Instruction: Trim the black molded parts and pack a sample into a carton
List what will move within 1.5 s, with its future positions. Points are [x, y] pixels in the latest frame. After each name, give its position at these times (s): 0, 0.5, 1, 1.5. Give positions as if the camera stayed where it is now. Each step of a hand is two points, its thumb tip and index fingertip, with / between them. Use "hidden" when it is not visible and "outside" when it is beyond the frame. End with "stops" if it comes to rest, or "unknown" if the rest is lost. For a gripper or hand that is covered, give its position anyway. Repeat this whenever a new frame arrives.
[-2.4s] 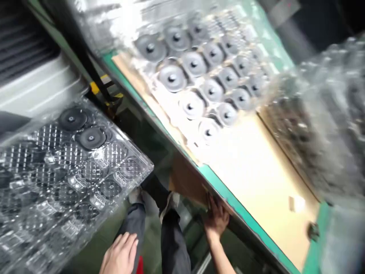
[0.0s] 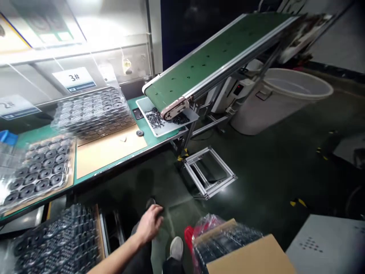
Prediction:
round black molded part: [140, 133] [142, 133] [151, 155] outside
left hand: [159, 216]/[163, 208] [142, 131]/[141, 127] [158, 168]/[159, 158] outside

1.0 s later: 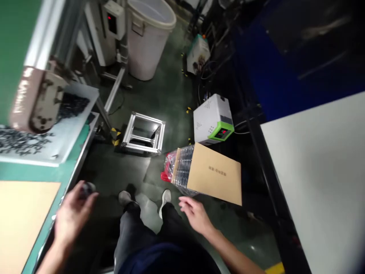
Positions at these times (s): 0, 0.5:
round black molded part: [87, 190] [222, 193]
left hand: [115, 193]/[103, 182] [234, 201]/[236, 187]
right hand: [182, 200]/[179, 198] [236, 191]/[230, 195]

